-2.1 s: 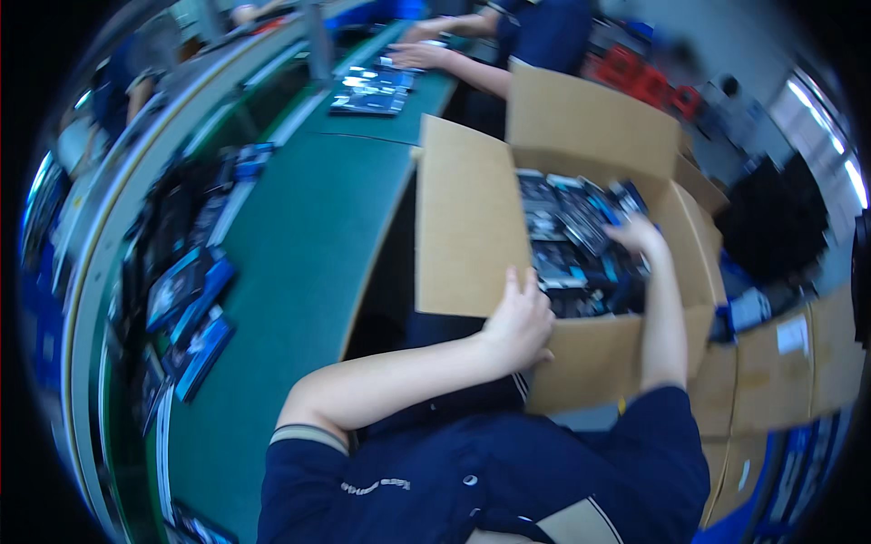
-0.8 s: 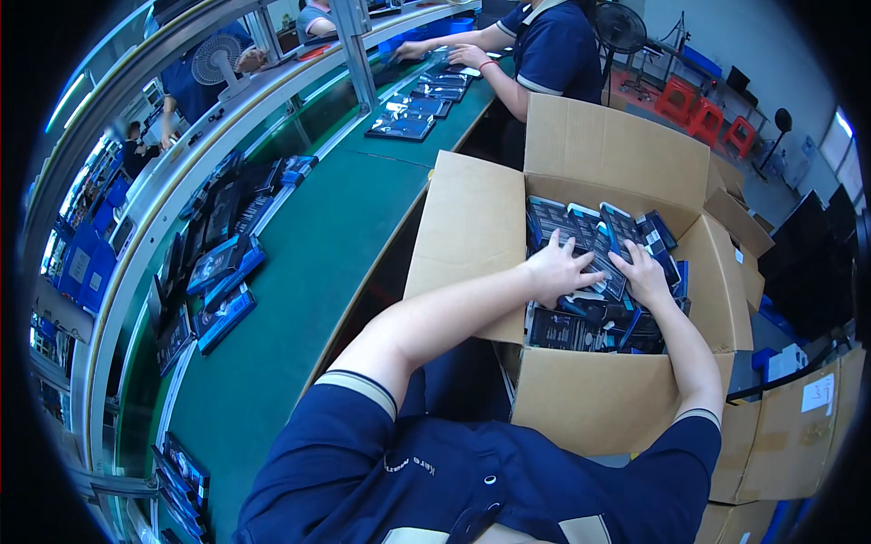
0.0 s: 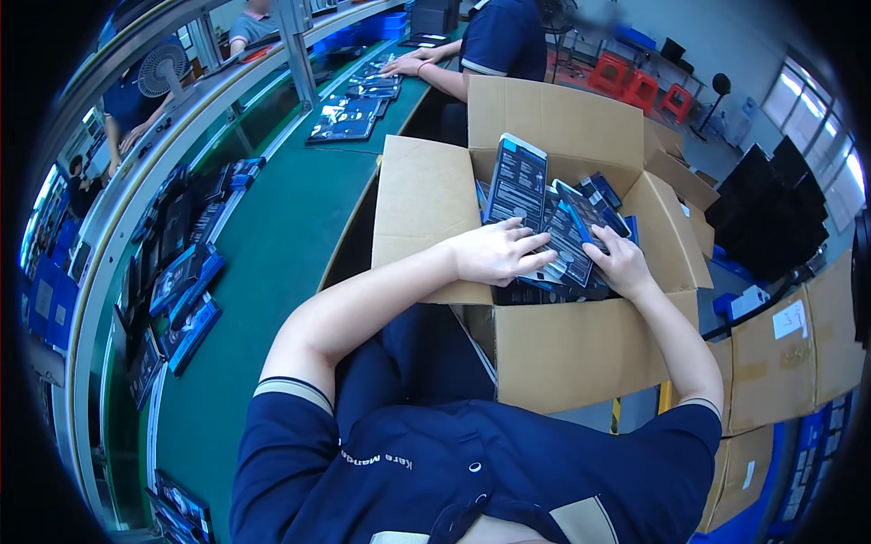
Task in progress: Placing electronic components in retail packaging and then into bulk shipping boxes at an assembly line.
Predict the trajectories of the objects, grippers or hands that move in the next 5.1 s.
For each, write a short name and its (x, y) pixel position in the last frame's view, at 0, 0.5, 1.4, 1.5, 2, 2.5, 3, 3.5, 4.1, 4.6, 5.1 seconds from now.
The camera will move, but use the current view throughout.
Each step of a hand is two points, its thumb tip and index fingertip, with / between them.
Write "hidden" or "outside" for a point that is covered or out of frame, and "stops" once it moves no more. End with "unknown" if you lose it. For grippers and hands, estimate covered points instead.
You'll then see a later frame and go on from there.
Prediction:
bunch of black and blue retail boxes: (551, 224) (517, 182) (164, 309) (163, 307) (167, 305) (162, 314) stops
black and blue retail box: hidden hidden hidden hidden hidden (330, 383) (221, 331) hidden hidden hidden hidden
handful of black and blue retail boxes: hidden hidden hidden hidden hidden hidden hidden hidden hidden (526, 294) (517, 261)
handful of black and blue retail boxes: hidden hidden hidden hidden hidden hidden hidden (575, 280) (613, 247) (607, 288) (590, 271)
left hand: (507, 279)/(554, 254) (479, 262)/(523, 246) (189, 383)/(153, 345) (179, 384)/(143, 349) (174, 341)/(137, 303) (310, 401)/(278, 343) (219, 363)/(179, 335) (144, 285)/(140, 253) (532, 313)/(527, 277) (524, 301)/(517, 272) (524, 268)/(506, 219)
right hand: (598, 258)/(587, 245) (610, 219)/(594, 212) (217, 219)/(171, 215) (236, 220)/(196, 201) (526, 147)/(522, 114) (582, 236)/(594, 214) (589, 247)/(597, 221) (582, 304)/(571, 259) (642, 256)/(631, 238) (623, 303)/(605, 268) (597, 271)/(588, 236)

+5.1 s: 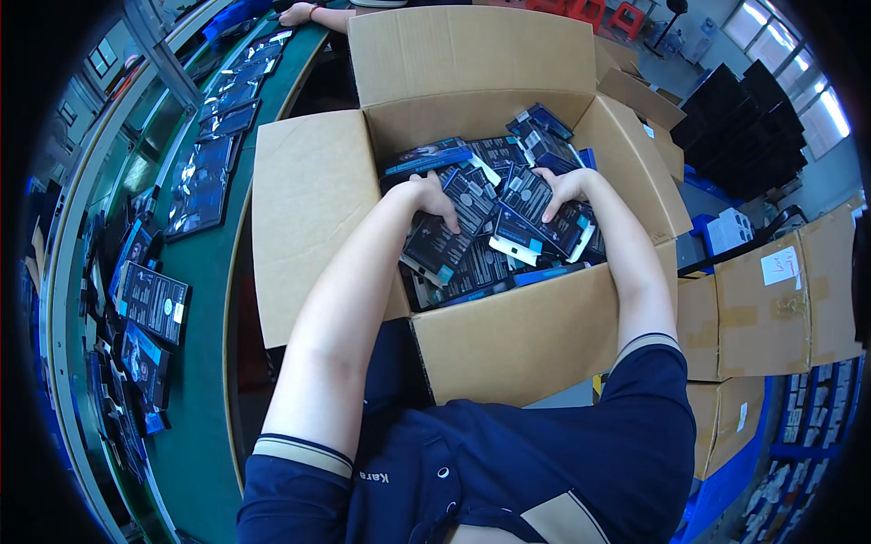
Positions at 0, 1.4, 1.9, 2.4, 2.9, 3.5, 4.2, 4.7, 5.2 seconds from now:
large open cardboard carton: (487, 215) (487, 215) (487, 215) (487, 215) (487, 215) (487, 215) (487, 215) (460, 193) (338, 258)
handful of black and blue retail boxes: (449, 224) (469, 261) (482, 236) (488, 225) (213, 181) (121, 520) (148, 532) stops
handful of black and blue retail boxes: (542, 218) (581, 237) (573, 226) (572, 220) (546, 63) (95, 319) (115, 331) stops
black and blue retail box: (152, 301) (152, 301) (152, 301) (152, 301) (152, 301) (152, 301) (152, 301) (152, 301) (206, 302)
left hand: (457, 235)/(430, 175) (469, 270)/(461, 249) (476, 239)/(474, 227) (481, 242)/(460, 206) (189, 254)/(101, 175) unknown
right hand: (549, 220)/(535, 175) (572, 257)/(574, 244) (563, 247)/(568, 240) (561, 242)/(559, 227) (560, 132)/(565, 26) (117, 297)/(78, 287) (549, 433)/(531, 419) (535, 201)/(551, 163) (255, 416)/(256, 414)

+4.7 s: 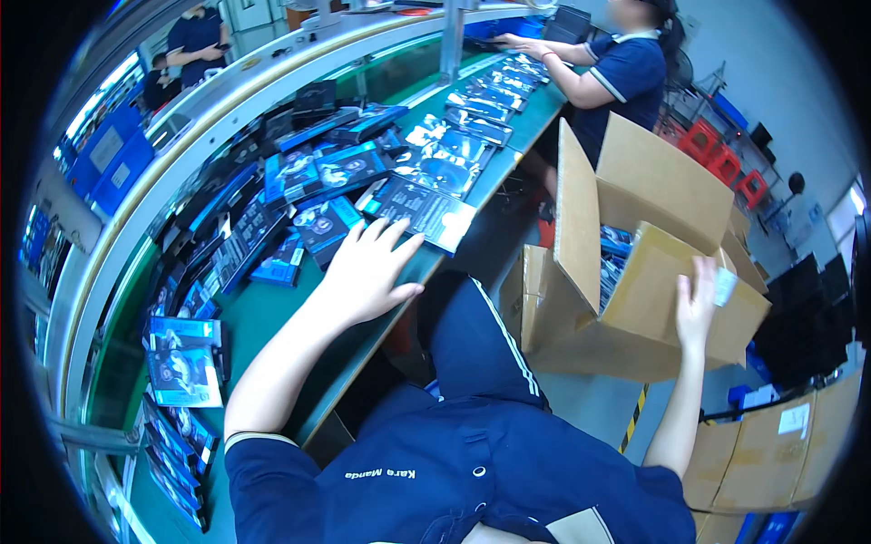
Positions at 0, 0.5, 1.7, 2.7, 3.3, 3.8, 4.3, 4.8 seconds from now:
large open cardboard carton: (640, 265) (607, 250) stops
black and blue retail box: (419, 212) (416, 218) (355, 301) (319, 301) (289, 288) (291, 317) (309, 368) (213, 449)
black tray with bagged component: hidden (432, 175) (422, 253) (396, 203) hidden hidden hidden hidden
black and blue retail box: hidden hidden hidden (382, 277) (382, 277) (382, 277) (382, 277) (324, 336)
left hand: (416, 290)/(417, 236) (453, 272)/(467, 234) (408, 337)/(319, 250) (381, 332)/(283, 251) (374, 306)/(249, 288) (262, 313)/(242, 314) (376, 405)/(282, 345) (316, 362)/(266, 346)
right hand: (676, 292)/(691, 274) (506, 309)/(511, 307) (449, 226)/(437, 205) (439, 180)/(462, 120) (327, 293)/(305, 271) (305, 287)/(309, 259) (313, 337)/(289, 275) (381, 298)/(375, 280)

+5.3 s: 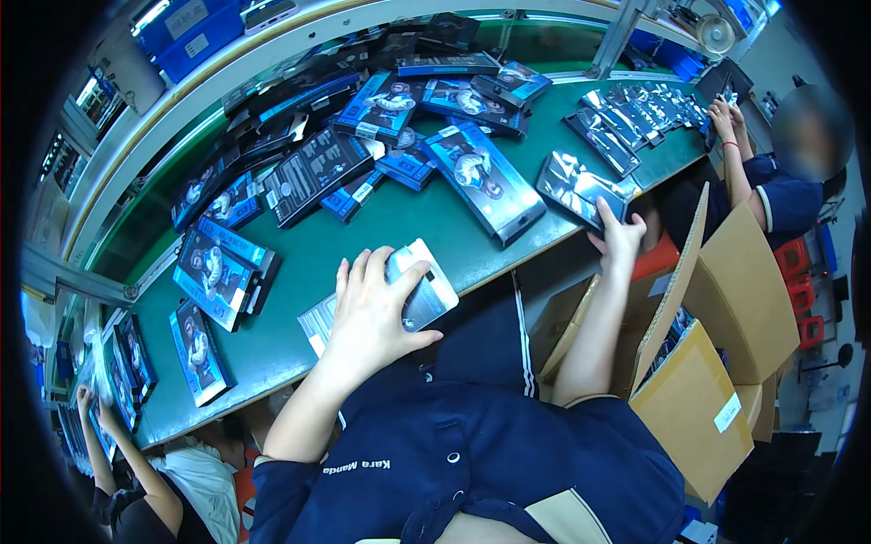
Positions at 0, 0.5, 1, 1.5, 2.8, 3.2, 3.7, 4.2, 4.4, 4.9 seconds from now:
black and blue retail box: (381, 299) (382, 321) (347, 321) (310, 266) (194, 356) stops
black tray with bagged component: (581, 192) (496, 263) (455, 253) hidden hidden hidden hidden hidden hidden hidden
black and blue retail box: (483, 180) (483, 180) (483, 180) (483, 180) (396, 284) (474, 316) hidden hidden hidden hidden
black and blue retail box: (214, 277) (214, 277) (214, 277) (214, 277) (214, 277) (214, 277) (214, 277) (210, 271) (256, 240) (329, 252)
black tray with bagged component: hidden hidden hidden (582, 143) (582, 143) (589, 147) (578, 164) (586, 198) (574, 205) (523, 240)
left hand: (428, 333)/(425, 264) (435, 349)/(399, 221) (420, 336)/(368, 193) (383, 271)/(293, 249) (363, 365)/(342, 291) (418, 340)/(441, 327) (474, 347)/(481, 329) (300, 262)/(245, 234) (303, 288)/(298, 256) (303, 277)/(265, 253)
right hand: (606, 204)/(632, 210) (544, 237)/(550, 186) (502, 233)/(526, 122) (384, 224)/(370, 203) (438, 301)/(416, 293) (594, 161)/(601, 160) (594, 174)/(593, 177) (605, 209)/(623, 197) (594, 217)/(626, 204) (555, 246)/(594, 214)

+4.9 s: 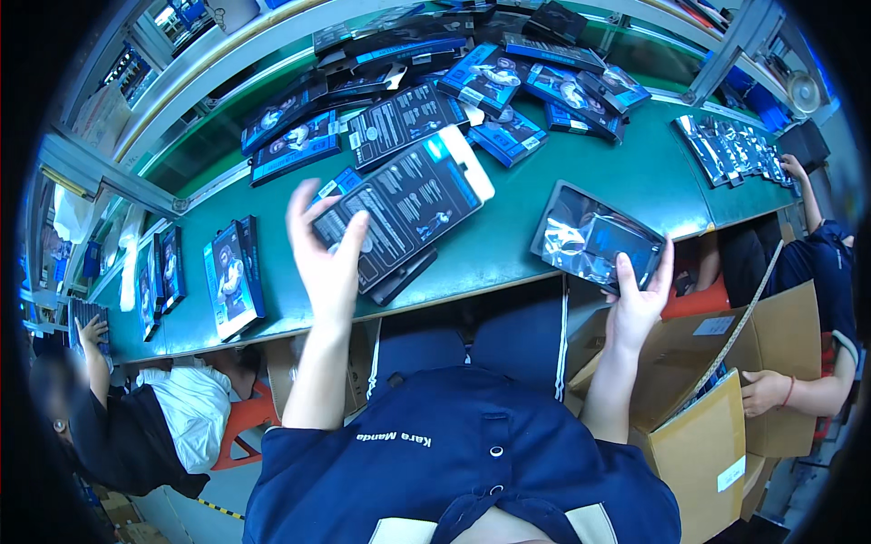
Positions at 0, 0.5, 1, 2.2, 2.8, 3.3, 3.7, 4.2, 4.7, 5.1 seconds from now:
black and blue retail box: (401, 207) (474, 198) (514, 265) (523, 200) (239, 222) (217, 273) stops
black tray with bagged component: (599, 239) (584, 189) (639, 204) hidden hidden hidden hidden hidden hidden hidden
black and blue retail box: (340, 190) (340, 190) (340, 190) (340, 190) (356, 244) (434, 269) (428, 263) (453, 253) (439, 283) (466, 244)
black tray with bagged component: hidden hidden hidden (689, 142) (689, 142) (689, 142) (683, 149) (568, 251) (556, 218) (465, 218)
left hand: (367, 227)/(333, 195) (485, 252)/(467, 153) (522, 330)/(525, 138) (502, 172)/(477, 149) (303, 258)/(224, 215) (416, 329)/(443, 265) (421, 264)/(422, 212) (477, 295)/(469, 200) (473, 331)/(457, 178) (529, 289)/(445, 136)
right hand: (623, 255)/(666, 233) (621, 203)/(648, 175) (667, 236)/(710, 209) (569, 175)/(589, 170) (374, 299)/(372, 238) (578, 178)/(579, 159) (687, 173)/(706, 170) (616, 238)/(634, 206) (617, 219)/(654, 170) (520, 227)/(539, 151)

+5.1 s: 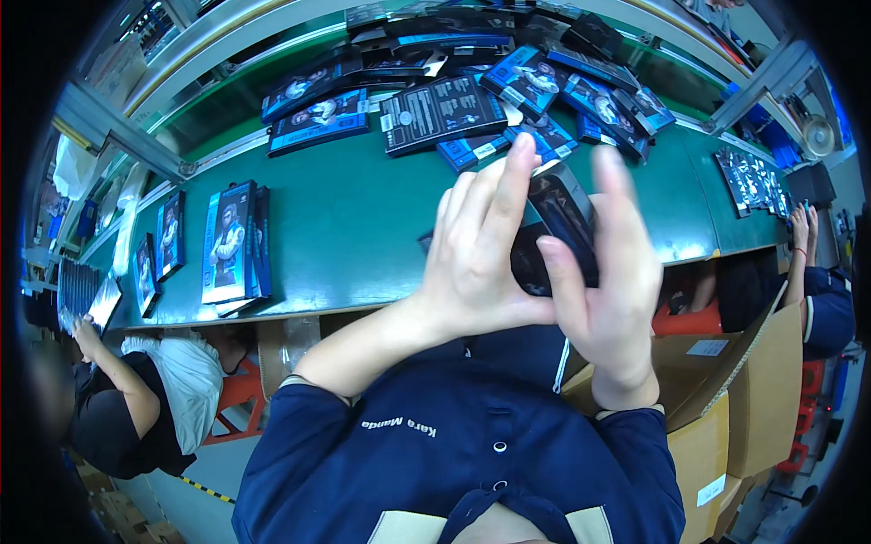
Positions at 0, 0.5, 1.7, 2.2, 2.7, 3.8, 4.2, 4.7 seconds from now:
black and blue retail box: (524, 245) (480, 223) (263, 240) (263, 240) (263, 240) hidden hidden hidden
black and blue retail box: (442, 113) (442, 113) (428, 151) (467, 162) (486, 236) (492, 269) (477, 255) (471, 227)
black tray with bagged component: hidden (737, 182) (737, 182) (737, 182) (689, 236) (626, 217) (627, 221) (591, 206)
left hand: (561, 294)/(518, 135) (470, 216)/(423, 177) (375, 235)/(341, 162) (425, 237)/(433, 160) (501, 286)/(518, 203) (509, 331)/(507, 158) (499, 297)/(513, 133) (523, 276)/(458, 122)
right hand: (571, 235)/(604, 168) (524, 228)/(537, 207) (438, 236)/(418, 199) (723, 197)/(741, 197) (695, 252)/(704, 253) (659, 239)/(679, 204) (663, 222)/(697, 156) (589, 218)/(637, 139)

